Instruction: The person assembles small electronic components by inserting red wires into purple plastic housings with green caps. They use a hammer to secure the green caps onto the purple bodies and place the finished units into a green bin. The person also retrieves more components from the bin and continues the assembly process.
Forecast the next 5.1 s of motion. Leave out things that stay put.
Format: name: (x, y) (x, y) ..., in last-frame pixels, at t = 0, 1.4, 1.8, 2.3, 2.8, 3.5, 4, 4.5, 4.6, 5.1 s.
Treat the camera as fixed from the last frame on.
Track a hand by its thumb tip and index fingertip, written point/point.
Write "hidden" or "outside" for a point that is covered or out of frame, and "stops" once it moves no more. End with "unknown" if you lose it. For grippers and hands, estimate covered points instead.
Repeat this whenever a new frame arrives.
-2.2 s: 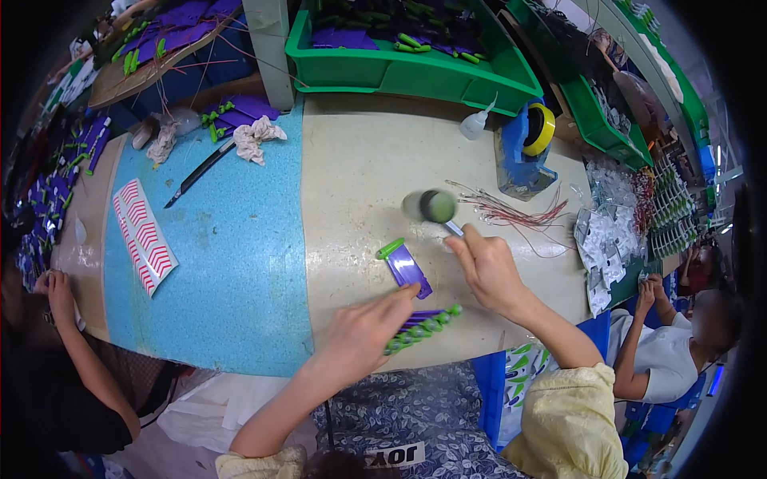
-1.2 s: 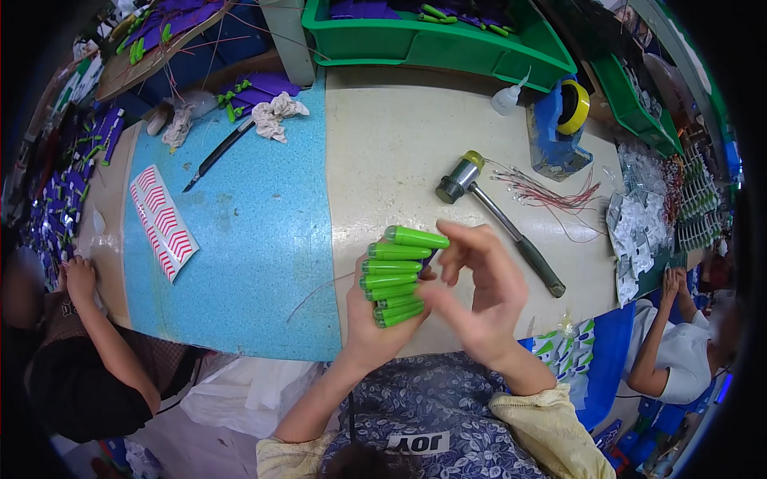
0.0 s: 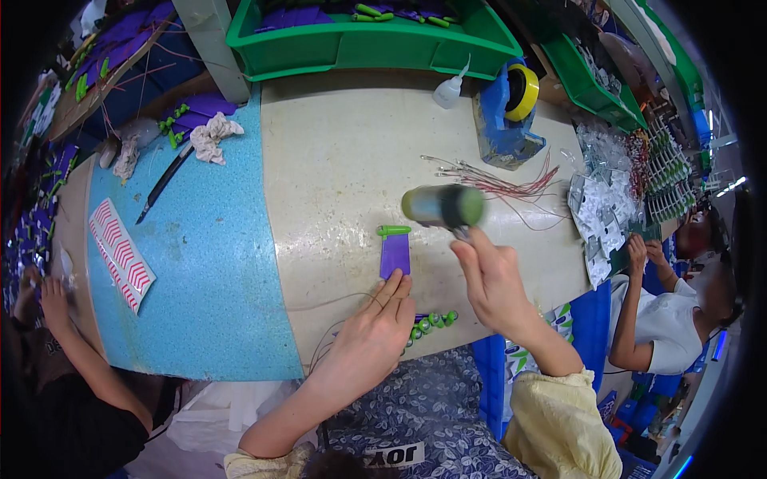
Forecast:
mallet with yellow and green head: (465, 237) (463, 214) (463, 214) (463, 214) (463, 214) (483, 259) (456, 239) (464, 226) stops
bunch of wired purple parts with green caps: (429, 323) (79, 123) (239, 252) (309, 299) (320, 291) (436, 339) (436, 336) (330, 320) (337, 318) (328, 320)
purple part with green cap: hidden hidden hidden (350, 284) (391, 242) (407, 261) (407, 260) (391, 268) (377, 291) (386, 249)
left hand: (390, 336)/(406, 299) (136, 141)/(110, 116) (295, 248)/(245, 179) (373, 291)/(329, 255) (355, 293)/(319, 268) (400, 356)/(417, 321) (409, 350)/(425, 310) (375, 328)/(343, 292) (385, 324)/(345, 269) (367, 326)/(334, 286)
right hand: (444, 249)/(460, 255) (466, 244)/(483, 218) (410, 255)/(441, 199) (328, 309)/(332, 259) (401, 244)/(402, 206) (455, 260)/(466, 258) (448, 248)/(465, 254) (402, 266)/(404, 246) (388, 283)/(387, 268) (391, 269)/(390, 257)

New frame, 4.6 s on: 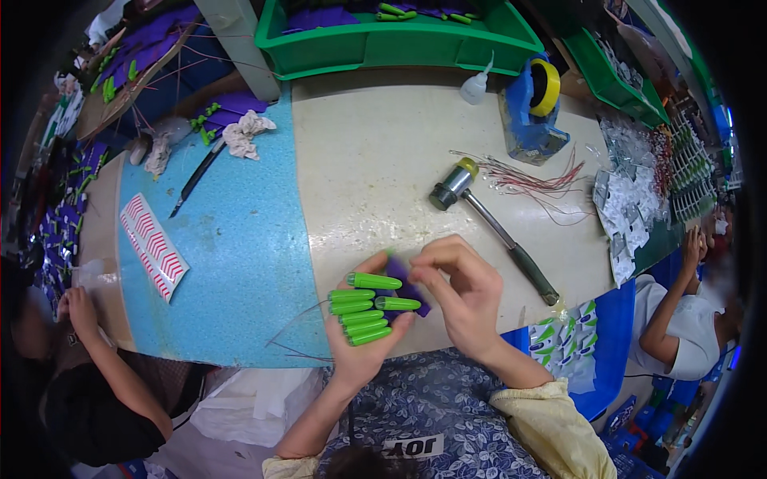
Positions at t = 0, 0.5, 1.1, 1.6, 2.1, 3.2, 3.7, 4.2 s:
mallet with yellow and green head: (489, 220) (489, 220) (489, 220) (489, 220) (515, 209) hidden hidden hidden
bunch of wired purple parts with green caps: (366, 309) (357, 312) (378, 312) (115, 184) (147, 27) (128, 44) stops
purple part with green cap: (405, 283) (414, 243) (419, 280) hidden hidden hidden hidden hidden
left hand: (412, 315)/(375, 261) (394, 317)/(364, 278) (423, 310)/(391, 284) (176, 176)/(144, 161) (167, 23)/(120, 48) outside (393, 5)/(355, 1) (399, 15)/outside
right hand: (416, 275)/(415, 260) (419, 262)/(418, 250) (428, 294)/(414, 276) (510, 249)/(515, 233) (530, 228)/(535, 215) outside outside outside

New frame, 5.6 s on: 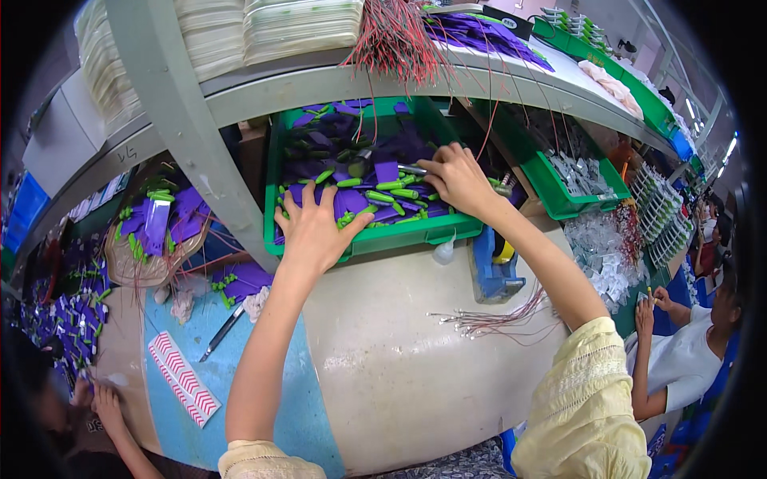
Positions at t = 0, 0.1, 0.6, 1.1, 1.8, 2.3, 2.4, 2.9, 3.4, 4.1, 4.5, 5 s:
mallet with yellow and green head: (425, 171) (429, 170) (448, 159) stops
handful of loose purple and green parts: hidden hidden (345, 195) (341, 178) (343, 183) (336, 282) (339, 304) (367, 319) (367, 319) (367, 319) (367, 319) (348, 301)
handful of loose purple and green parts: hidden hidden hidden hidden hidden hidden hidden (348, 210) (350, 197) (355, 295) (360, 308) (356, 292)
left hand: (366, 219)/(329, 185) (368, 223)/(326, 181) (337, 232)/(325, 164) (344, 212)/(333, 150) (336, 183)/(321, 146) (366, 334)/(318, 280) (366, 345)/(331, 299) (338, 317)/(323, 284) (359, 219)/(329, 181) (356, 322)/(346, 277) (270, 406)/(239, 387) (344, 333)/(315, 305)
right hand: (427, 178)/(423, 158) (414, 183)/(413, 151) (368, 228)/(340, 168) (348, 204)/(342, 186) (335, 204)/(323, 171) (341, 329)/(319, 293) (346, 340)/(326, 311) (432, 219)/(439, 203) (356, 212)/(376, 177) (360, 309)/(358, 282) (380, 375)/(381, 326) (404, 296)/(400, 274)

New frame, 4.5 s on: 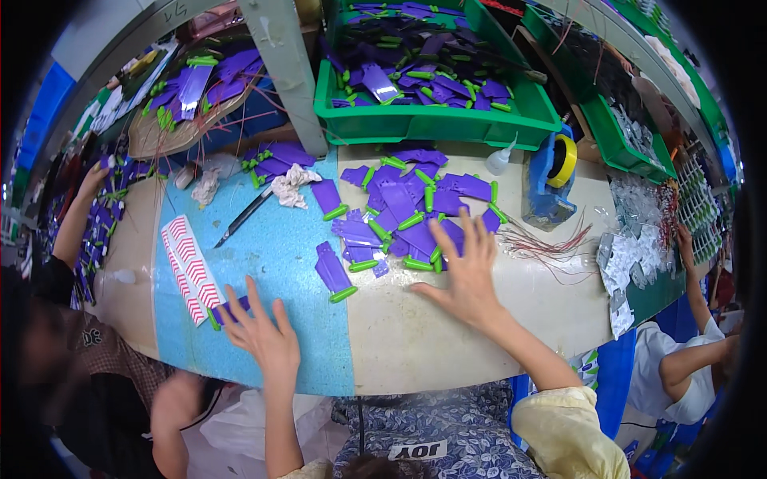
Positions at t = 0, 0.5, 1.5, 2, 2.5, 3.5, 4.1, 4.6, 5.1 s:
handful of loose purple and green parts: (395, 228) (389, 196) (374, 198) stops
handful of loose purple and green parts: (405, 198) (403, 180) (375, 176) stops
large stack of purple and green parts: hidden hidden (425, 314) (392, 288) (439, 256) (358, 323) (386, 317) (393, 325) (413, 314)
small stack of purple and green parts: hidden hidden hidden hidden (472, 171) (473, 280) (436, 319) (460, 324) (495, 292)
left hand: (284, 300)/(254, 275) (381, 226)/(357, 187) (427, 286)/(420, 271) (386, 256)/(413, 260) (432, 262)/(431, 249) (397, 318)/(394, 318) (396, 298)/(409, 293) (412, 303)/(416, 295) (414, 305)/(407, 297)
right hand: (413, 278)/(426, 219) (452, 196)/(452, 171) (452, 289)/(458, 274) (425, 308)/(438, 292) (467, 185)/(472, 176) (456, 296)/(453, 273) (433, 335)/(425, 315) (437, 341)/(443, 310) (474, 298)/(477, 297)

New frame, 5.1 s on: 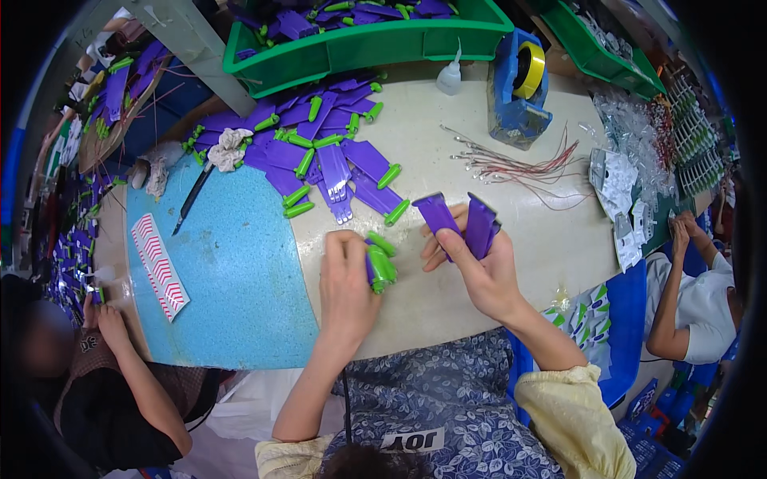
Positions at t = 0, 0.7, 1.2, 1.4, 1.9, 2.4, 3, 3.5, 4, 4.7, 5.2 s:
large stack of purple and green parts: (376, 263) (319, 245) (338, 227) (349, 240) (393, 223) (395, 228) (424, 286) (424, 279) (406, 281) stops
small stack of purple and green parts: (465, 224) (428, 164) (419, 232) (418, 231) (521, 213) (462, 244) (499, 234) (510, 201) stops
large stack of purple and green parts: hidden hidden hidden hidden hidden hidden hidden hidden hidden (326, 256) (242, 245)
left hand: (377, 254)/(365, 245) (352, 237)/(348, 244) (373, 234)/(370, 209) (373, 233)/(374, 204) (373, 227)/(392, 200) (395, 203)/(412, 191) (434, 273)/(439, 259) (406, 256)/(473, 285) (426, 293)/(466, 299) (338, 229)/(340, 222) (257, 229)/(258, 211)
right hand: (437, 233)/(442, 232) (411, 187)/(420, 171) (392, 247)/(390, 198) (386, 285)/(381, 218) (517, 218)/(524, 202) (427, 280)/(440, 244) (501, 241)/(496, 213) (526, 135)/(531, 118) (382, 193)/(371, 164) (353, 297)/(353, 232) (306, 162)/(325, 143)

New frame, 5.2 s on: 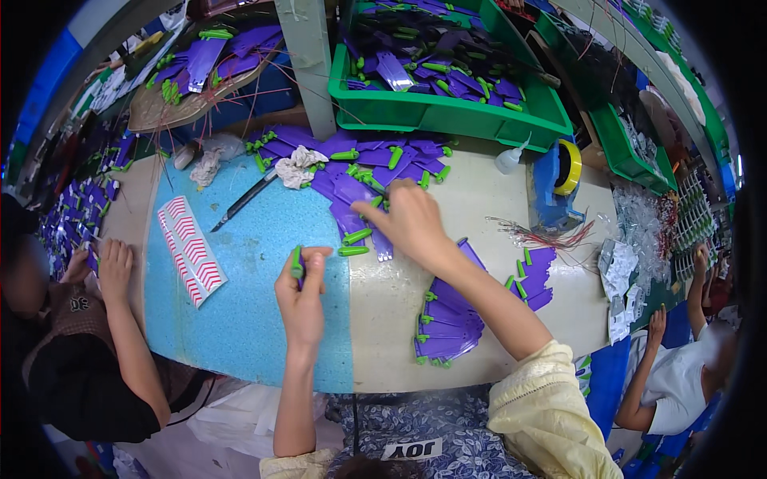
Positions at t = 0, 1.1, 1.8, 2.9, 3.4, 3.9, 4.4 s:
large stack of purple and green parts: (298, 266) (370, 231) (353, 251) (390, 250) (368, 264) (318, 292) (320, 264)
small stack of purple and green parts: hidden (482, 208) (415, 285) (431, 283) (436, 281) (352, 204) (374, 313)
left hand: (320, 255)/(319, 238) (393, 240)/(373, 235) (363, 227)/(363, 211) (413, 237)/(408, 228) (383, 245)/(392, 246) (329, 268)/(339, 267) (336, 248)/(350, 237)
right hand: (372, 203)/(392, 191) (469, 218)/(473, 214) (399, 299)/(406, 274) (427, 289)/(439, 271) (423, 289)/(411, 247) (365, 208)/(357, 192) (391, 296)/(360, 265)

